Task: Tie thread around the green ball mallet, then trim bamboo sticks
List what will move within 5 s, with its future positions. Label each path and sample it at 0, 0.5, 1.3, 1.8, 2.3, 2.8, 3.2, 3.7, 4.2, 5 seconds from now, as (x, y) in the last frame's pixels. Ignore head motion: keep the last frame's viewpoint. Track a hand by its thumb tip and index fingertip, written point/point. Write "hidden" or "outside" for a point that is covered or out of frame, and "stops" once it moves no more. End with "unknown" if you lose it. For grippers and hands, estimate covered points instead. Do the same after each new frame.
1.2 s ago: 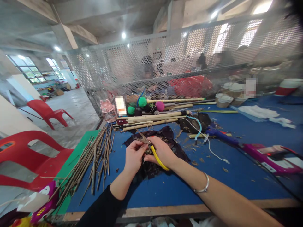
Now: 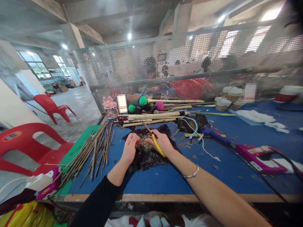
scissors with yellow and red handles: (154, 139) (154, 139) (162, 133) (165, 130) (154, 137) (150, 140) stops
right hand: (147, 139)/(150, 135) (147, 139)/(150, 135) (155, 130)/(157, 130) (158, 127)/(160, 129) (146, 141)/(150, 131) (142, 150)/(146, 134) (141, 151)/(144, 135) (142, 146)/(146, 139) (141, 151)/(145, 135) (141, 147)/(145, 137)

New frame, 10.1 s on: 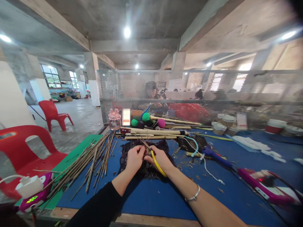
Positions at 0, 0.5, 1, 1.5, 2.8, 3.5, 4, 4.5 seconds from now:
scissors with yellow and red handles: (152, 154) (151, 155) (152, 156) (152, 156) (173, 144) (176, 150) (175, 151) (173, 153)
left hand: (144, 148)/(147, 149) (145, 148)/(147, 149) (143, 148)/(146, 151) (143, 148)/(145, 150) (140, 148)/(140, 144) (89, 165)/(89, 158) (95, 162)/(95, 163) (94, 164)/(97, 161)
right hand: (144, 158)/(147, 153) (142, 160)/(147, 151) (144, 159)/(149, 153) (144, 160)/(147, 150) (166, 139)/(167, 142) (168, 147)/(171, 146) (167, 149)/(170, 148) (166, 150)/(169, 148)

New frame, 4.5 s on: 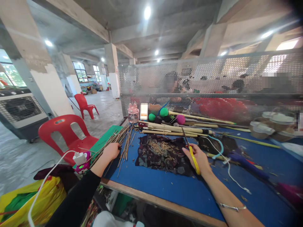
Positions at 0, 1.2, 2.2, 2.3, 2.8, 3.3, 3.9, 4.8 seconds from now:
scissors with yellow and red handles: (191, 151) (201, 165) stops
thin bamboo stick: (118, 148) (113, 161) (104, 150) (102, 149) (135, 153) (161, 154) (158, 153) (169, 138)
left hand: (118, 150)/(120, 148) (110, 173)/(111, 171) (102, 169)/(103, 166) (101, 170)/(102, 167) (129, 164)/(131, 165) (156, 163)/(157, 164) (154, 162)/(156, 161) (164, 140)/(165, 140)
right hand: (183, 148)/(187, 147) (158, 162)/(158, 161) (131, 150)/(126, 148) (129, 152)/(124, 147) (145, 142)/(140, 137) (172, 138)/(169, 140) (163, 142)/(163, 144) (166, 140)/(166, 144)

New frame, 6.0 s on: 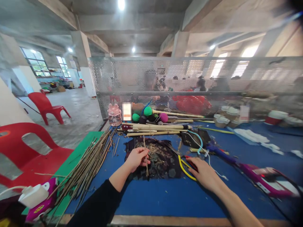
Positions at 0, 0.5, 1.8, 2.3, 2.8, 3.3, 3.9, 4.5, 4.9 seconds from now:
scissors with yellow and red handles: (186, 164) (188, 159) (161, 151) (162, 150) (158, 155) (158, 158) stops
thin bamboo stick: (146, 157) (147, 162) (153, 172) (153, 164) (150, 158) (148, 159) (147, 155) (149, 159) (146, 156)
left hand: (150, 150)/(149, 152) (152, 154)/(149, 156) (159, 157)/(155, 161) (157, 156)/(152, 155) (153, 151)/(148, 151) (152, 150)/(146, 151) (153, 152)/(147, 151) (155, 154)/(151, 152) (152, 152)/(148, 149)
right hand: (190, 168)/(186, 161) (189, 166)/(184, 158) (153, 154)/(157, 146) (154, 152)/(157, 145) (152, 161)/(155, 147) (151, 164)/(154, 148) stops

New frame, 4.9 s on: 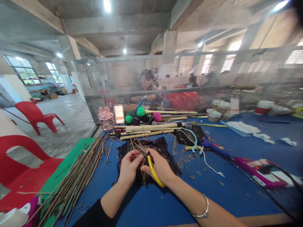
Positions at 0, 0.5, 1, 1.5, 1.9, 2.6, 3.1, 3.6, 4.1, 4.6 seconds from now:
thin bamboo stick: (138, 161) (138, 161) (138, 161) (137, 161) (136, 160) (137, 158) (137, 157) (137, 157) (138, 152) (138, 152)
left hand: (143, 156)/(140, 153) (144, 156)/(141, 153) (144, 155)/(141, 154) (141, 154)/(138, 152) (142, 153)/(139, 153) (144, 155)/(143, 155) (144, 155)/(143, 155) (144, 155)/(143, 155) (144, 156)/(145, 158) (145, 157)/(146, 156)
right hand: (141, 168)/(145, 152) (141, 168)/(144, 156) (142, 168)/(144, 153) (143, 166)/(145, 156) (143, 167)/(144, 157) (144, 165)/(146, 154) (143, 165)/(144, 157) (143, 167)/(144, 157) (145, 161)/(146, 155) (144, 165)/(146, 152)

